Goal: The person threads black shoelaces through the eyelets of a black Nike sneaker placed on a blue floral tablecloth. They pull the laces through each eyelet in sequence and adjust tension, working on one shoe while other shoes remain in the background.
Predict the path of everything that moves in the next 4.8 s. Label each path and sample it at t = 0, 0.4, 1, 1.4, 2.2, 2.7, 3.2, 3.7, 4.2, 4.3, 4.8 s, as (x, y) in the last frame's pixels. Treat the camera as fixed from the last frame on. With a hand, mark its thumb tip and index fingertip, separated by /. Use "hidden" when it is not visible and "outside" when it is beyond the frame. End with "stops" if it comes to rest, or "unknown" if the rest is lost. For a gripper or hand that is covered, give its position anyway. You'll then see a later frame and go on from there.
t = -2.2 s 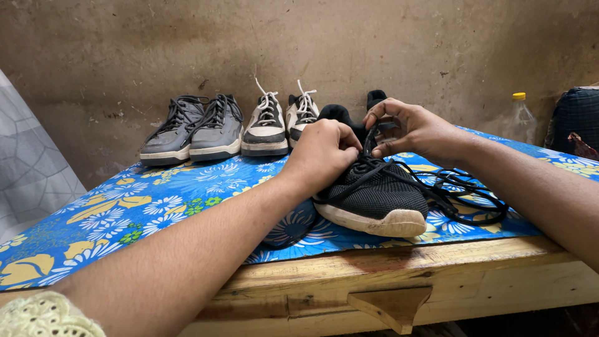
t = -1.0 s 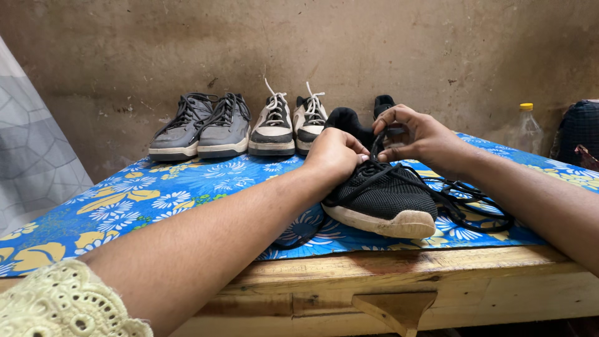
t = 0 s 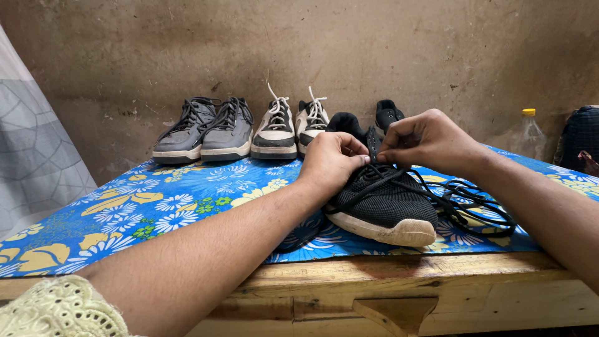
black shoelace: (382, 173) (381, 173) (380, 172) (377, 164) (379, 162) (376, 163) (376, 166) (376, 163) stops
left hand: (367, 159)/(364, 156) (366, 160)/(361, 157) (365, 160)/(360, 159) (341, 134)/(345, 139) (345, 155)/(355, 132) stops
right hand: (383, 160)/(384, 160) (381, 160)/(384, 161) (380, 157)/(378, 156) (397, 126)/(400, 134) (410, 133)/(401, 129) (401, 140)/(398, 138) (381, 159)/(382, 156) (395, 149)/(386, 142) (413, 122)/(409, 120) (405, 133)/(401, 128) (399, 143)/(399, 138)

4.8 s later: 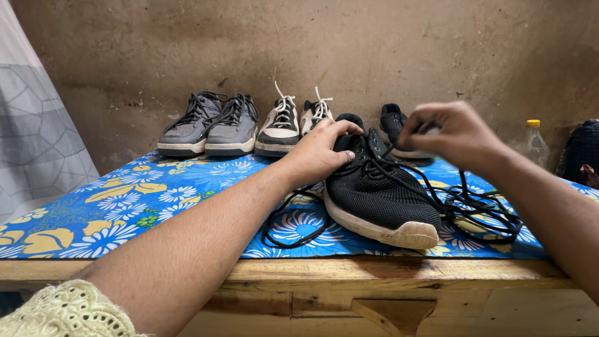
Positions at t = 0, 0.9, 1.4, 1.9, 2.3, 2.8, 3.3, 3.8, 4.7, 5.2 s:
left hand: (353, 158)/(361, 133) (352, 157)/(360, 133) (353, 157)/(360, 133) (354, 158)/(360, 133) (348, 157)/(359, 133) (351, 158)/(360, 133) (352, 158)/(359, 133) (360, 147)/(348, 123) (363, 144)/(338, 129) (353, 160)/(345, 165)
right hand: (408, 146)/(408, 141) (422, 132)/(413, 129) (410, 139)/(404, 138) (394, 162)/(388, 154) (421, 143)/(414, 143) (410, 141)/(409, 141) (396, 159)/(394, 156) (401, 154)/(393, 150) (403, 144)/(401, 150) (404, 149)/(400, 154)

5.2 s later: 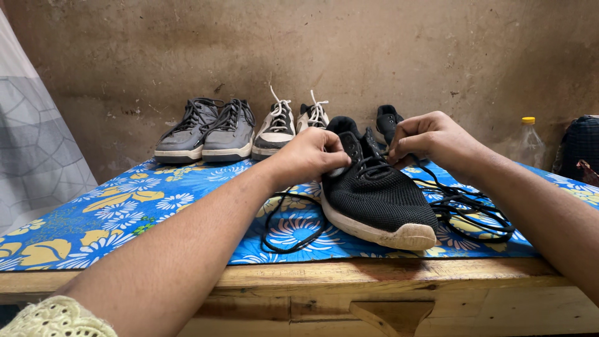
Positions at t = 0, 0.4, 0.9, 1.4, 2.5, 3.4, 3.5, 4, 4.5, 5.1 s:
black shoelace: (373, 168) (372, 169) (373, 165) (377, 145) (375, 131) (369, 120) (373, 116) (374, 126) (383, 147) (376, 133)
left hand: (349, 163)/(340, 168) (347, 153)/(341, 162) (356, 146)/(344, 138) (380, 155)/(375, 109) (350, 126)/(344, 132) (333, 114)/(329, 122) (337, 116)/(336, 128) (362, 127)/(353, 129) (378, 143)/(369, 138) (364, 143)/(355, 144)
right hand: (398, 151)/(395, 156) (397, 153)/(393, 158) (391, 149)/(385, 145) (394, 146)/(385, 128) (402, 139)/(397, 127) (410, 124)/(408, 113) (414, 121)/(411, 110) (403, 135)/(399, 122) (400, 138)/(395, 129) (422, 108)/(418, 104)

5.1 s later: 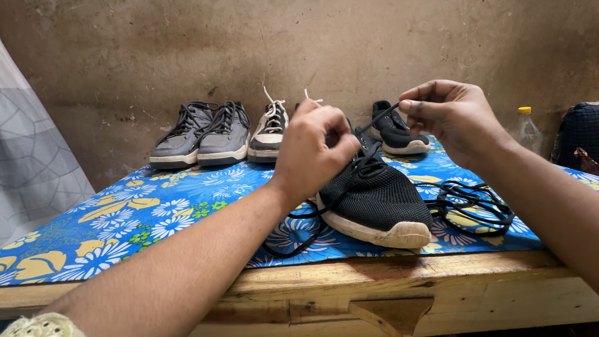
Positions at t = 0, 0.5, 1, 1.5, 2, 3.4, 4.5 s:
black shoelace: (365, 131) (380, 151) (367, 177) (361, 178) (356, 180) (355, 186) (349, 182)
left hand: (353, 142)/(344, 143) (367, 149)/(363, 150) (336, 141)/(354, 126) (334, 167)/(342, 143) (340, 164)/(342, 142) (334, 155)/(328, 151) (327, 151)/(320, 148)
right hand: (410, 104)/(406, 100) (413, 101)/(399, 99) (378, 134)/(367, 135) (374, 150)/(370, 146) (368, 146)/(364, 147) (370, 135)/(361, 141) (373, 145)/(371, 145)

